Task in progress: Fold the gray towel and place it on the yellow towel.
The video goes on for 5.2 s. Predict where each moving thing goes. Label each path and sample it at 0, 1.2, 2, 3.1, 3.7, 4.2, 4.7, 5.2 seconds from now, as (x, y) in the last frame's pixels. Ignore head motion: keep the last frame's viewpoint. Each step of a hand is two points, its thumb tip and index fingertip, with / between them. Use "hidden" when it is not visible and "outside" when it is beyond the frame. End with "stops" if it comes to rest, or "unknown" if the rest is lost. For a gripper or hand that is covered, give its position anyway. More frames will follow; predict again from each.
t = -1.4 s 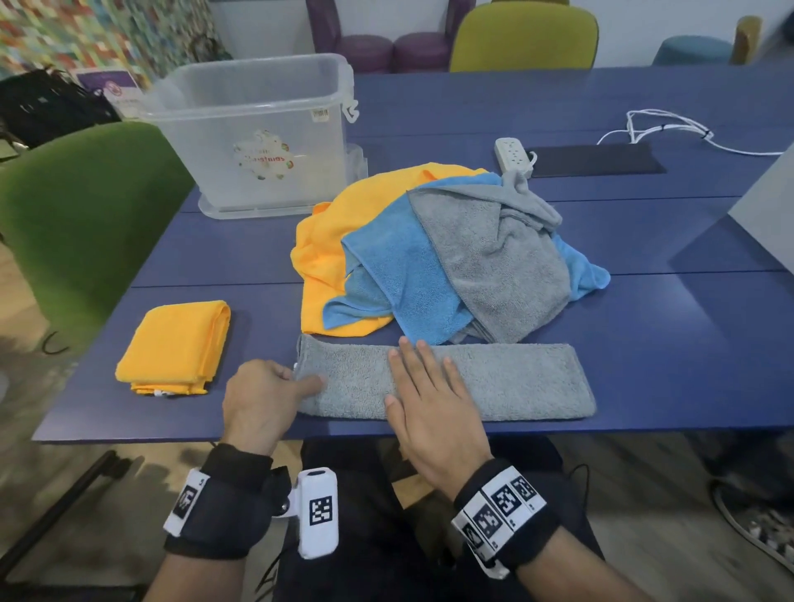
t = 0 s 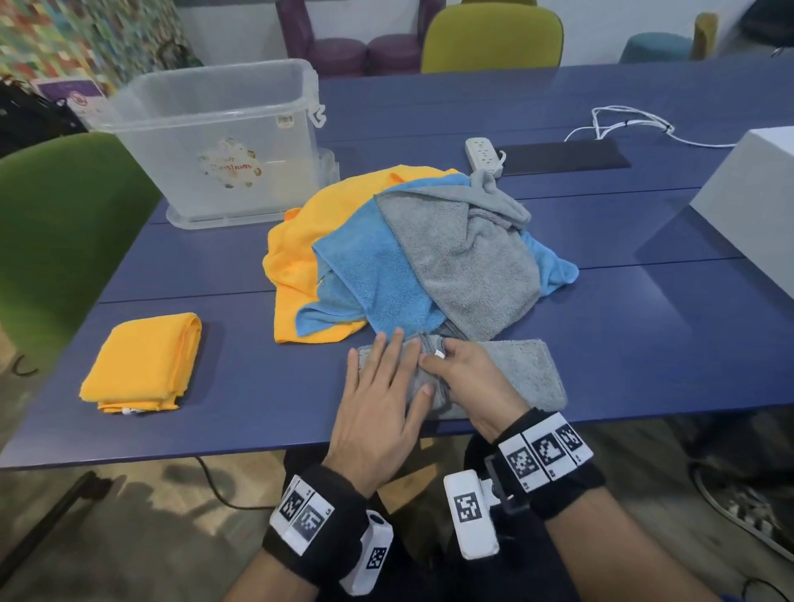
gray towel: (459, 377) (455, 379) (353, 398) (235, 371) outside outside outside outside
left hand: (425, 385)/(415, 338) (441, 394)/(433, 351) (334, 371)/(347, 357) (301, 356)/(298, 368) (92, 360)/(41, 362) (114, 376)/(76, 382) (97, 366)/(35, 363) (159, 365)/(128, 336)
right hand: (418, 357)/(407, 349) (510, 346)/(525, 333) (377, 359)/(379, 341) (353, 360)/(375, 318) (140, 310)/(124, 286) (152, 317)/(138, 297) (151, 309)/(146, 287) (147, 336)/(136, 313)

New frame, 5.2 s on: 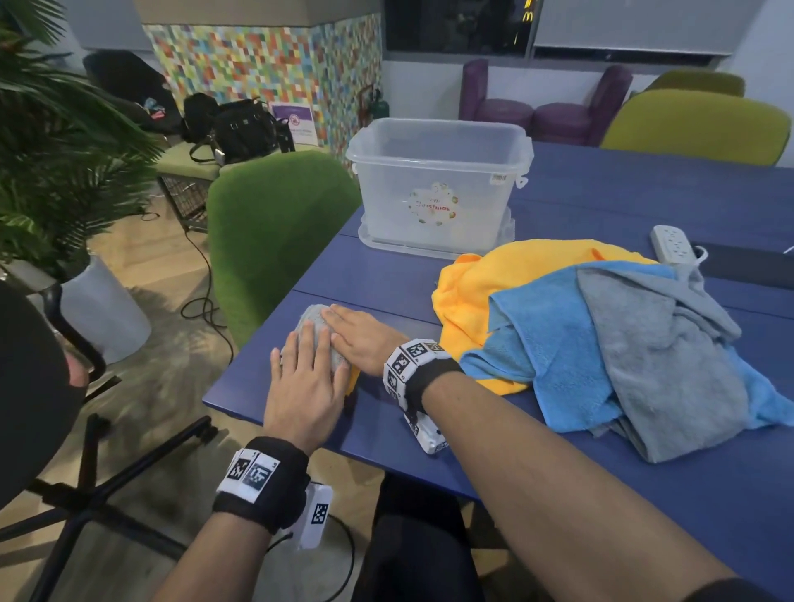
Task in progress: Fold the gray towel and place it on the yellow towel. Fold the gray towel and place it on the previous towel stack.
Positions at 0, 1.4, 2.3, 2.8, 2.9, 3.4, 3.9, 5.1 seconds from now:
gray towel: (319, 330) (378, 353) stops
gray towel: (664, 354) (644, 346) (635, 343) (602, 307) (589, 295) (570, 283) (552, 337) (583, 368)
left hand: (345, 363)/(322, 328) (548, 298)/(520, 249) (605, 246)/(608, 245) (517, 145)/(518, 142) (501, 128)/(503, 124) (439, 123)/(439, 125) (455, 208)/(437, 218) (632, 254)/(622, 274)
right hand: (336, 333)/(329, 309) (607, 272)/(603, 248) (625, 254)/(623, 256) (761, 275)/(712, 238) (782, 273)/(742, 231) outside (724, 267)/(719, 288) (638, 287)/(613, 270)

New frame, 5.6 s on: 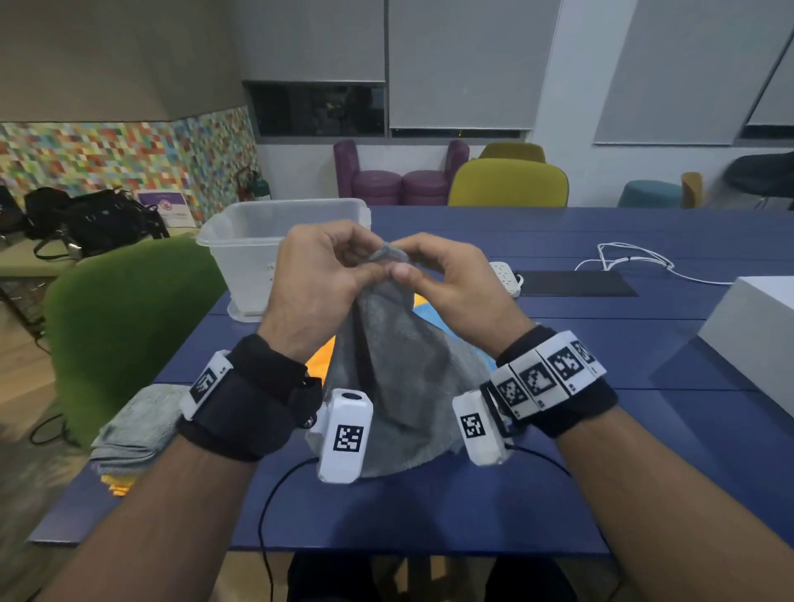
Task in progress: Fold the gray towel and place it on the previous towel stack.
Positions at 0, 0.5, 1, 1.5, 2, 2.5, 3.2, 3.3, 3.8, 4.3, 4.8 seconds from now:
gray towel: (399, 372) (406, 348) (418, 338) (440, 337) (435, 361) (403, 411) (418, 444) (421, 447) (425, 463) (425, 476) (424, 488)
left hand: (404, 269)/(396, 258) (390, 251)/(371, 242) (410, 327)/(404, 343) (424, 372)/(426, 378) (356, 399)/(330, 418) (293, 378)/(276, 381) (313, 463)/(287, 400) (308, 466)/(291, 395) (343, 494)/(304, 427) (336, 556)/(348, 509) (315, 510)/(307, 499)
right hand: (392, 267)/(382, 257) (400, 206)/(409, 215) (444, 177)/(444, 188) (450, 180)/(448, 189) (526, 209)/(522, 219) (538, 324)/(536, 331) (525, 457)/(541, 408) (535, 475)/(540, 415) (535, 480)/(558, 439) (505, 573)/(484, 495) (545, 489)/(554, 495)

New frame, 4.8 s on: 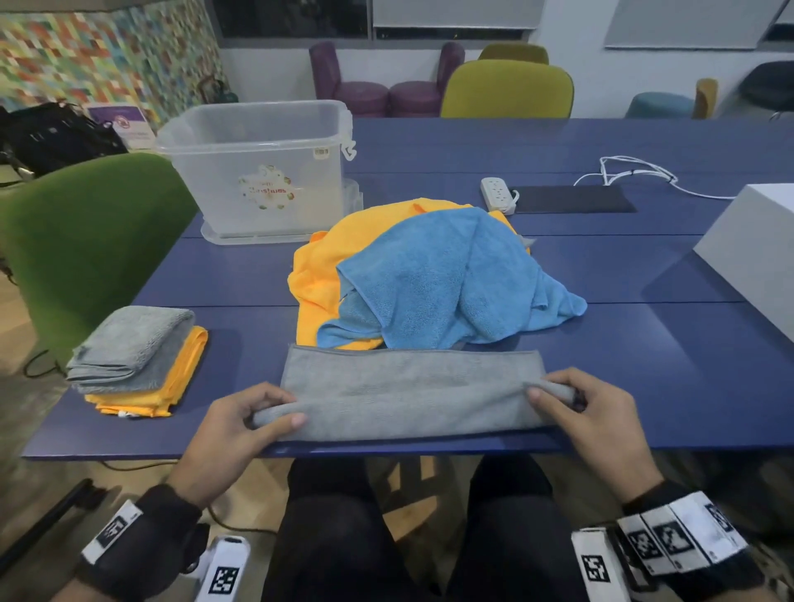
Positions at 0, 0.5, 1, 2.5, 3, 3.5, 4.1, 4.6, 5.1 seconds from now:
gray towel: (413, 395) (415, 401) (416, 401) (414, 396) (409, 396) (414, 396) (421, 394) (465, 389) (465, 388)
left hand: (305, 418)/(297, 409) (296, 401)/(290, 405) (298, 372)/(283, 387) (293, 365)/(272, 354) (367, 396)/(358, 360) (306, 387)/(261, 381) (314, 392)/(284, 369) (406, 374)/(390, 335) (429, 387)/(420, 355)
right hand: (531, 392)/(540, 397) (548, 376)/(554, 389) (522, 381)/(538, 396) (522, 372)/(544, 344) (436, 402)/(436, 363) (455, 393)/(463, 350) (369, 412)/(375, 369) (410, 362)/(392, 359) (436, 369)/(419, 368)

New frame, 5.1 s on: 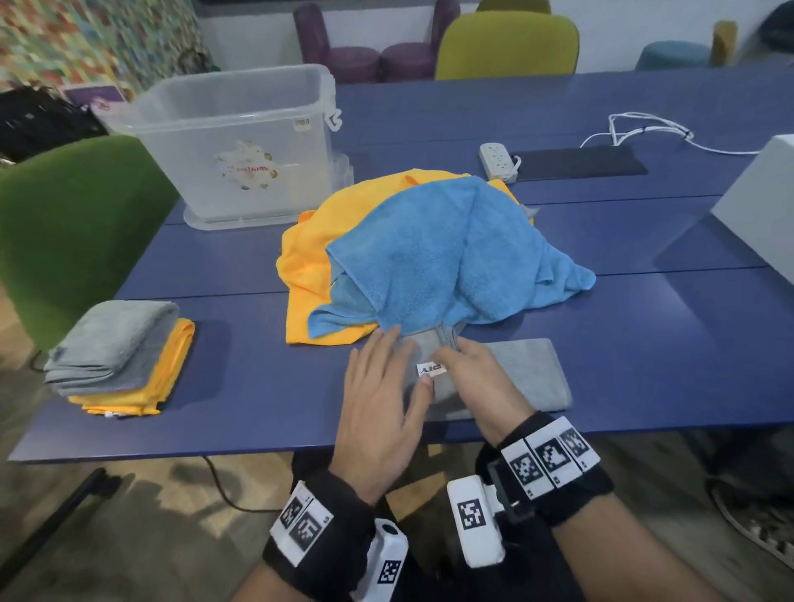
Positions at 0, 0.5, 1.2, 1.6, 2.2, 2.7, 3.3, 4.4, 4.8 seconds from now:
gray towel: (465, 375) (460, 379) (465, 381) (438, 373) (388, 376) (374, 380) (358, 393) outside outside
left hand: (426, 375)/(416, 341) (431, 397)/(439, 352) (454, 399)/(449, 357) (456, 401)/(446, 363) (451, 406)/(441, 357) (425, 408)/(372, 371) (395, 382)/(366, 378) (48, 380)/(54, 309) (107, 361)/(82, 313)
right hand: (434, 356)/(416, 354) (464, 363)/(462, 353) (524, 367)/(548, 373) (473, 354)/(486, 337) (406, 344)/(412, 335) (400, 382)/(389, 356) (396, 398)/(383, 367) (94, 287)/(105, 280) (130, 309)/(111, 291)

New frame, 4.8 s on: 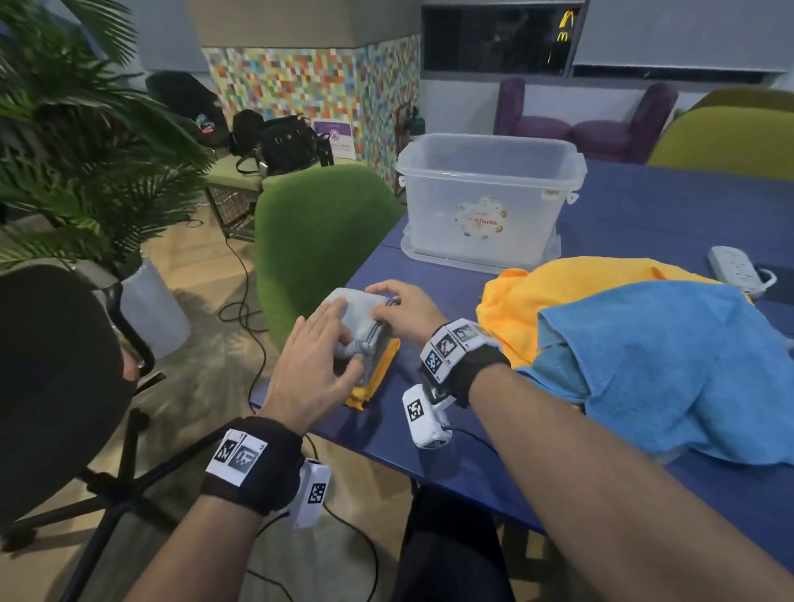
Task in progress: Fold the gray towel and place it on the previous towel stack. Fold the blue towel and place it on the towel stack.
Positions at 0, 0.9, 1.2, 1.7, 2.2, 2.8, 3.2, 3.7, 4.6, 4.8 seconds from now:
gray towel: (354, 320) (356, 327) (389, 332) stops
blue towel: (664, 366) (664, 366) (664, 366) (684, 362) (704, 361) (741, 279) (731, 280) (655, 354) (631, 414) (623, 427)
left hand: (358, 355)/(347, 308) (364, 359)/(370, 325) (389, 345)/(371, 317) (531, 338)/(546, 307) (619, 295)/(624, 297) (691, 99)/(673, 129) (665, 71)/(636, 91) (544, 197)/(522, 203) (502, 421)/(508, 420) (518, 453)/(506, 451)
right hand: (372, 314)/(362, 294) (373, 318)/(358, 305) (418, 319)/(410, 294) (569, 364)/(606, 342) (731, 328)/(703, 304) outside outside outside outside outside

